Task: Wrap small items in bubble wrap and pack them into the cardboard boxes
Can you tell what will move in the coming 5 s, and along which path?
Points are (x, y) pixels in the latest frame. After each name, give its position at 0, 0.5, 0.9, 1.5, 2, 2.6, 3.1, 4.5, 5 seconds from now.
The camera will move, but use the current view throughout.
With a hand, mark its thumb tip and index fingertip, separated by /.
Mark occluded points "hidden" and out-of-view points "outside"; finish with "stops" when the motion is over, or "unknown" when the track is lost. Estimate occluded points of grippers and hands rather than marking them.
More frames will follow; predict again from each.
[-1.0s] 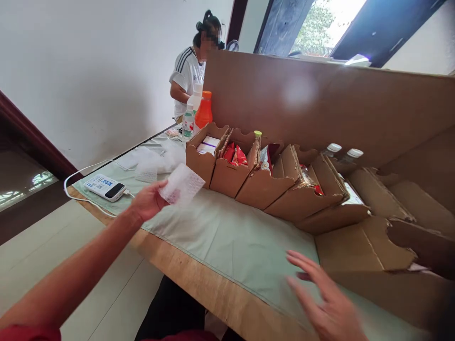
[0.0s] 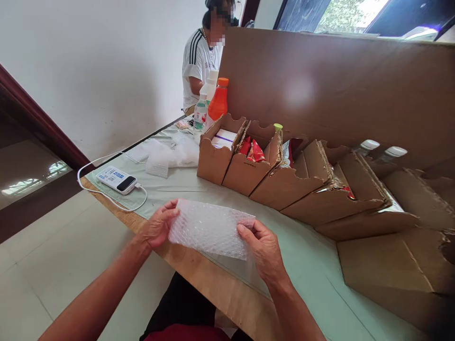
bubble wrap sheet: (211, 228) (182, 189) stops
bubble wrap sheet: (159, 160) (167, 159) (148, 134) (239, 255) (267, 285) (302, 309) (324, 322) (304, 316) (328, 317)
left hand: (181, 210)/(184, 203) (173, 162)/(171, 152) (152, 137)/(149, 135) (243, 232)/(233, 221) (259, 264)/(252, 248) (254, 257)/(258, 243) (278, 297)/(293, 270) (254, 264)/(259, 260) (249, 279)/(272, 287)
right hand: (237, 225)/(235, 227) (202, 198)/(203, 190) (206, 206)/(204, 203) (228, 251)/(234, 222) (326, 313)/(326, 296) (341, 328)/(340, 310) (274, 278)/(278, 254) (344, 325)/(328, 300) outside

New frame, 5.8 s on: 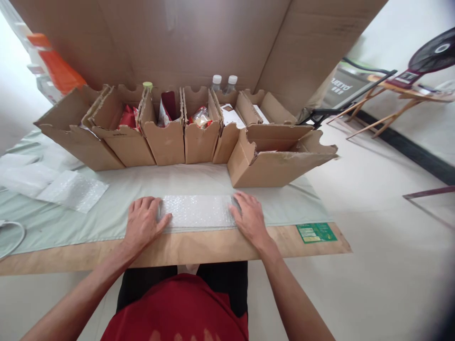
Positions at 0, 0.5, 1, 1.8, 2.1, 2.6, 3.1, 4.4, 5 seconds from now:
bubble wrap sheet: (198, 211) (201, 223) (197, 221) (194, 210) (194, 209) (193, 212) (194, 209) (201, 228) (283, 226)
left hand: (167, 213)/(164, 203) (170, 202)/(171, 198) (182, 240)/(193, 220) (184, 228)/(186, 211) (183, 236)/(184, 216) (180, 230)/(187, 222) (182, 225)/(184, 213) (197, 230)/(191, 206) (257, 172)/(269, 155)
right hand: (233, 204)/(233, 197) (226, 232)/(227, 221) (208, 245)/(203, 238) (207, 242)/(197, 233) (203, 236)/(193, 229) (205, 229)/(199, 222) (201, 229)/(193, 220) (205, 239)/(206, 216) (297, 224)/(289, 219)

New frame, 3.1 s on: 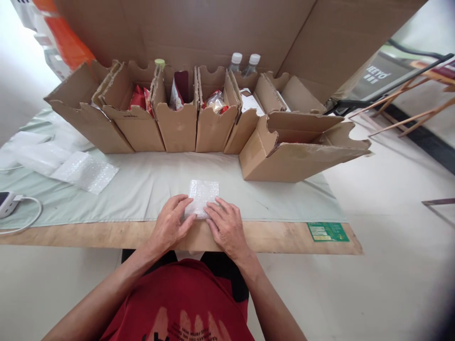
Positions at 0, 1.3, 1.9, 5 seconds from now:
bubble wrap sheet: (203, 199) (209, 218) (295, 226) (367, 172)
cardboard box with red and pink snack packets: (299, 147) (299, 147) (299, 147) (296, 122)
left hand: (190, 213)/(193, 201) (205, 220)/(200, 195) (276, 163)/(292, 145) (252, 173)/(246, 145)
right hand: (209, 219)/(202, 209) (215, 229)/(215, 206) (315, 222)/(306, 216) (369, 151)/(368, 125)

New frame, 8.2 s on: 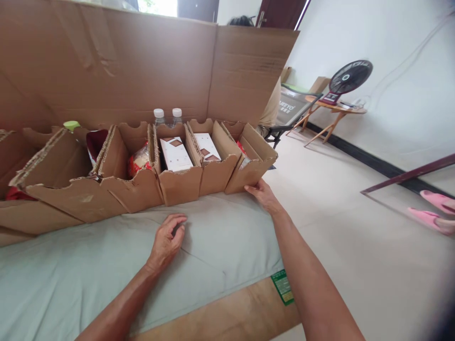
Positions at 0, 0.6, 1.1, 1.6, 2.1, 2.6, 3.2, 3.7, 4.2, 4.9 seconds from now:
bubble wrap sheet: outside outside outside outside outside outside outside outside outside (135, 290)
cardboard box with red and pink snack packets: (247, 157) (239, 154) stops
cardboard box with white and brown carton: (213, 155) (209, 155) (230, 229) (274, 303) (133, 221) (130, 215) stops
left hand: (182, 226)/(188, 221) (180, 226)/(182, 208) (180, 227)/(178, 203) (197, 273)/(210, 233) (97, 258)/(95, 232) (83, 330)/(95, 291) outside outside outside (29, 335)/(34, 293)
right hand: (243, 185)/(245, 176) (215, 172)/(210, 166) (271, 281)/(259, 269) outside/(303, 328) (172, 238)/(181, 219) (150, 299)/(154, 285) outside outside outside (156, 275)/(148, 272)

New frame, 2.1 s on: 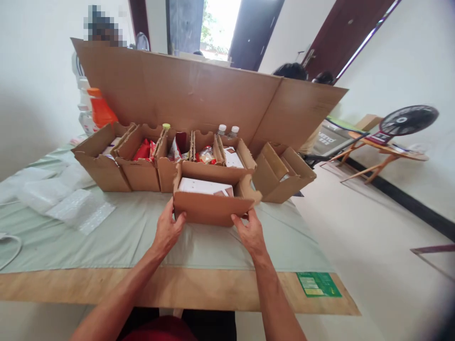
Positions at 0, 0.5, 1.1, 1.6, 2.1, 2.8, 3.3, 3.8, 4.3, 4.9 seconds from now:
bubble wrap sheet: (82, 210) (82, 210) (91, 211) (85, 218) (156, 263) (187, 250) (186, 252) (182, 248) (183, 250) (177, 251)
left hand: (184, 213)/(181, 198) (169, 254)/(175, 235) (160, 293)/(166, 273) (143, 304)/(156, 282) (80, 270)/(119, 249) (143, 244)/(142, 224) (160, 256)/(169, 239) (168, 259)/(177, 244) (138, 253)/(135, 240) (135, 237)/(133, 223)
right hand: (233, 214)/(236, 206) (210, 251)/(209, 247) (91, 209)/(89, 209) (81, 220)/(77, 217) (160, 247)/(163, 251) (216, 238)/(208, 235) (171, 256)/(166, 240) (205, 254)/(201, 241) (208, 260)/(203, 249) (206, 264)/(206, 243)

